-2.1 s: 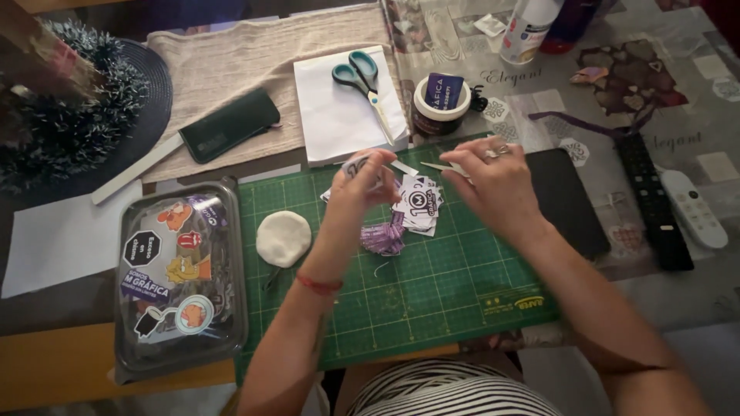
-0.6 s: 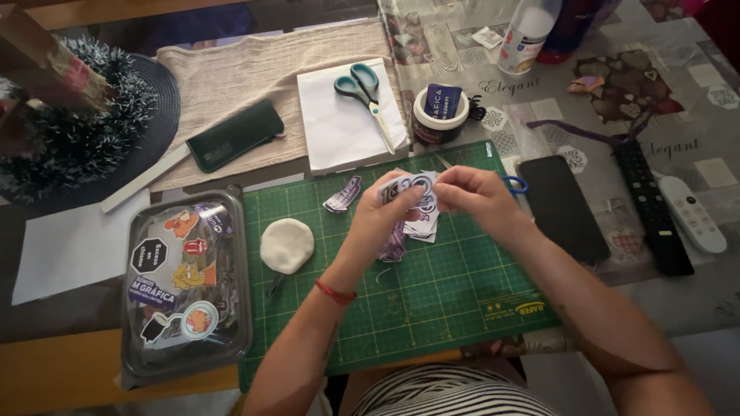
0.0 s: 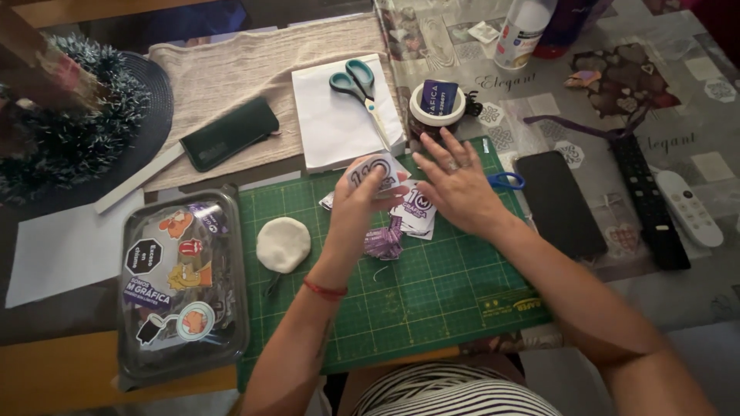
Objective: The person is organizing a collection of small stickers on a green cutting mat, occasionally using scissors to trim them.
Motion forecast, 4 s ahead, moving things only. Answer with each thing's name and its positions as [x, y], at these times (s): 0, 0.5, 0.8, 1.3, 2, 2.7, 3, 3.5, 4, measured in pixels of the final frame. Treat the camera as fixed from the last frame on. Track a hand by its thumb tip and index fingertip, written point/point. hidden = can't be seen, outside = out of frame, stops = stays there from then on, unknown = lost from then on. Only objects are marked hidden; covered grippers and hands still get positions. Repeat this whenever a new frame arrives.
blue-handled scissors: [490, 180] [490, 180] [490, 180] [490, 180] [490, 180] [490, 180] [465, 180] [471, 186] [469, 163]
stack of purple and white stickers: [375, 173] [370, 174] [384, 178] [398, 197] [366, 177] [389, 189] [390, 193] [359, 174] [345, 175]
purple and white logo sticker: hidden hidden [421, 200] [419, 200] [417, 200] [417, 195] [414, 184] [392, 162] [378, 151]
left hand: [380, 168]/[389, 159] [365, 156]/[392, 161] [394, 172]/[411, 171] [423, 191]/[436, 190] [387, 169]/[398, 173] [423, 207]/[417, 200] [407, 190]/[405, 189] [381, 172]/[388, 171] [366, 158]/[378, 178]
right hand: [417, 185]/[414, 159] [423, 196]/[431, 184] [406, 211]/[413, 160] [397, 219]/[391, 183] [424, 216]/[431, 194] [428, 194]/[432, 194] [473, 198]/[471, 178] [497, 194]/[494, 185] [492, 193]/[493, 161]

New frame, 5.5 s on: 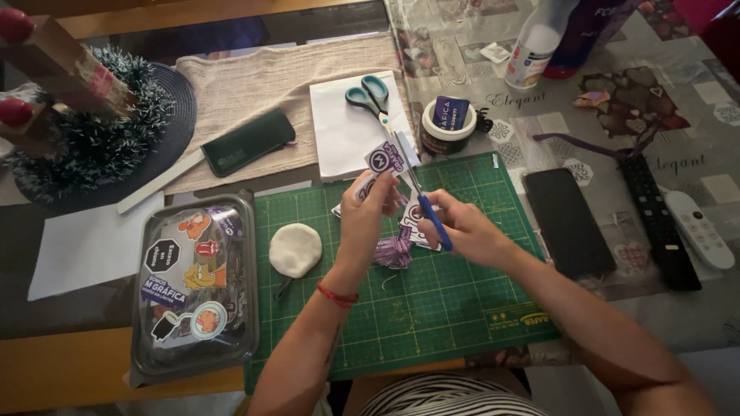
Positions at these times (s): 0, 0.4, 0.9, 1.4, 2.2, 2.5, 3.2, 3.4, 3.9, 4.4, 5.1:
blue-handled scissors: [421, 196] [426, 193] [423, 193] [471, 194] [476, 181] [476, 181] [476, 181] [476, 181] [476, 181] [476, 181] [481, 189]
stack of purple and white stickers: [367, 188] [374, 189] [374, 189] [373, 186] [415, 210] [403, 204] [386, 187] [385, 188] [395, 199] [400, 203] [380, 187]
purple and white logo sticker: [388, 158] [397, 164] [397, 163] [395, 165] [439, 203] [448, 186] hidden hidden hidden hidden hidden
purple and white logo sticker: [416, 214] [416, 214] [416, 214] [416, 214] [416, 214] [416, 214] [416, 214] [416, 214] [426, 209] [434, 201] [424, 181]
left hand: [390, 173]/[399, 188] [400, 179]/[406, 194] [399, 178]/[406, 194] [397, 181]/[402, 190] [430, 214]/[428, 215] [432, 201]/[435, 206] [404, 179]/[420, 185] [401, 178]/[412, 197] [410, 197]/[410, 201] [418, 212]/[413, 206] [401, 187]/[399, 185]
right hand: [417, 226]/[417, 216] [420, 219]/[420, 212] [416, 222]/[419, 214] [470, 221]/[477, 204] [456, 196]/[458, 188] [465, 195]/[467, 192] [444, 203]/[448, 196] [437, 228]/[443, 206] [433, 231]/[441, 213] [440, 209]/[444, 211] [493, 213]/[489, 185]

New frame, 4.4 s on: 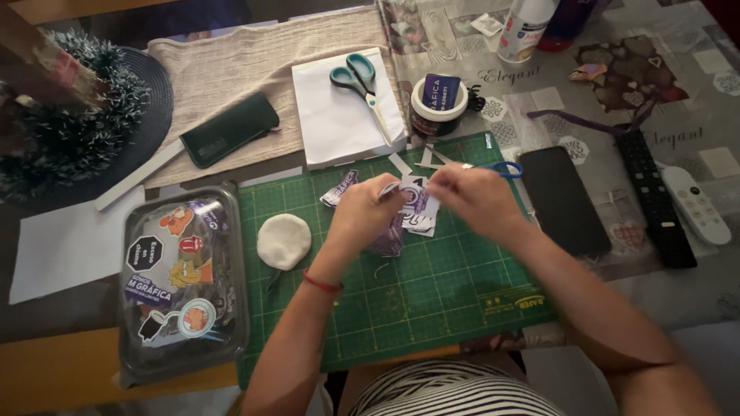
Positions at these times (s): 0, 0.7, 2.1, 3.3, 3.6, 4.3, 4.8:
blue-handled scissors: [476, 168] [469, 172] [477, 170] [411, 187] stops
stack of purple and white stickers: [388, 188] [366, 172] [360, 172] [336, 165] [336, 163] [340, 165] [344, 165]
purple and white logo sticker: [413, 194] [399, 173] [374, 183] [348, 163] [349, 163] [355, 167] [364, 165]
left hand: [408, 197]/[403, 190] [389, 171]/[387, 170] [388, 169]/[386, 168] [359, 153]/[364, 164] [359, 154]/[364, 165] [364, 156]/[369, 169] [367, 160]/[368, 174]
right hand: [430, 192]/[434, 195] [486, 194]/[482, 166] [496, 182]/[500, 163] [414, 218]/[410, 210] [414, 217]/[410, 209] [413, 218]/[414, 211] [407, 210]/[410, 206]

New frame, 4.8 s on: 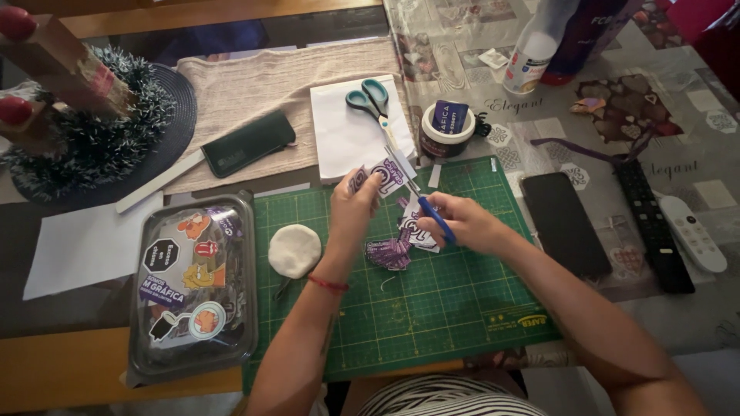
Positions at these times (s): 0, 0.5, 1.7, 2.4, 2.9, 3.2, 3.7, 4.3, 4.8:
blue-handled scissors: [421, 199] [473, 192] [510, 195] stops
stack of purple and white stickers: [358, 180] [353, 179] [398, 197] [406, 205] [413, 213] stops
purple and white logo sticker: [391, 173] [380, 170] [438, 199] hidden hidden hidden hidden hidden hidden
left hand: [380, 177]/[380, 190] [375, 175]/[374, 187] [424, 198]/[428, 192] [425, 198]/[440, 209] [442, 210]/[449, 214] [439, 216]/[445, 215] [439, 210]/[442, 213] [443, 216]/[456, 214] [447, 217]/[456, 212]
right hand: [416, 226]/[419, 222] [474, 228]/[481, 207] [441, 206]/[443, 207] [421, 229]/[428, 189] [410, 238]/[414, 196] [413, 237]/[417, 194] [414, 234]/[420, 191] [412, 241]/[411, 204] [411, 241]/[412, 203]

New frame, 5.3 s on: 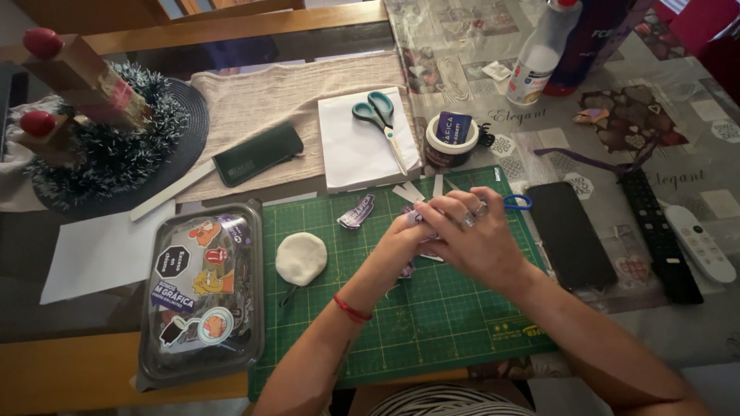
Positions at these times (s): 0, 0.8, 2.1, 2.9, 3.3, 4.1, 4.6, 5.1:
blue-handled scissors: [509, 202] [509, 202] [509, 202] [509, 202] [482, 207] [478, 203] [455, 196] [433, 202]
stack of purple and white stickers: [416, 218] [393, 199] [396, 203] [386, 197] [385, 195] [379, 195] [356, 187] [366, 193]
purple and white logo sticker: hidden [423, 228] [433, 203] [423, 193] [422, 191] [418, 187] [390, 168] [402, 174]
left hand: [446, 221]/[454, 221] [413, 203]/[412, 202] [422, 208]/[417, 209] [414, 202]/[408, 201] [413, 201]/[408, 202] [405, 195]/[404, 198] [380, 179]/[382, 191] [391, 186]/[393, 197]
right hand: [414, 245]/[417, 204] [432, 238]/[427, 205] [446, 205]/[446, 193] [496, 228]/[500, 208] [501, 227]/[504, 213] [498, 215]/[499, 212] [456, 234]/[459, 214] [431, 241]/[432, 225]

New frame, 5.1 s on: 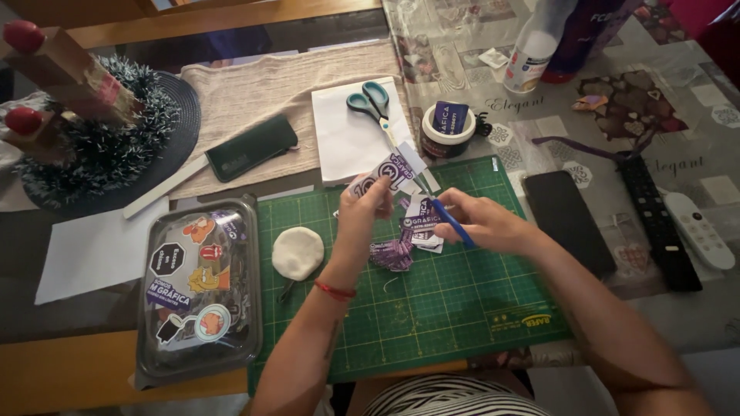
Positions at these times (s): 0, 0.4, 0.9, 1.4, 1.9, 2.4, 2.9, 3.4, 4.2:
blue-handled scissors: [434, 201] [433, 199] [433, 198] [435, 198] [434, 199] [455, 175] [485, 166] [471, 169] [481, 193]
stack of purple and white stickers: [363, 187] [361, 186] [361, 186] [366, 186] [370, 188] [391, 192] [415, 206] [390, 192] [388, 203]
purple and white logo sticker: [400, 168] [398, 167] [397, 168] [398, 173] [399, 176] [417, 187] [445, 195] hidden hidden
left hand: [389, 180]/[391, 191] [387, 180]/[389, 191] [387, 178]/[389, 188] [393, 181]/[395, 189] [394, 184]/[395, 193] [408, 194]/[405, 194] [454, 216]/[444, 199] [404, 184]/[420, 175] [389, 175]/[408, 174]
right hand: [431, 236]/[432, 219] [431, 235]/[431, 219] [434, 230]/[435, 219] [434, 231]/[438, 219] [431, 229]/[434, 218] [436, 206]/[448, 175] [449, 198]/[462, 169] [446, 200]/[459, 169] [496, 222]/[503, 187]

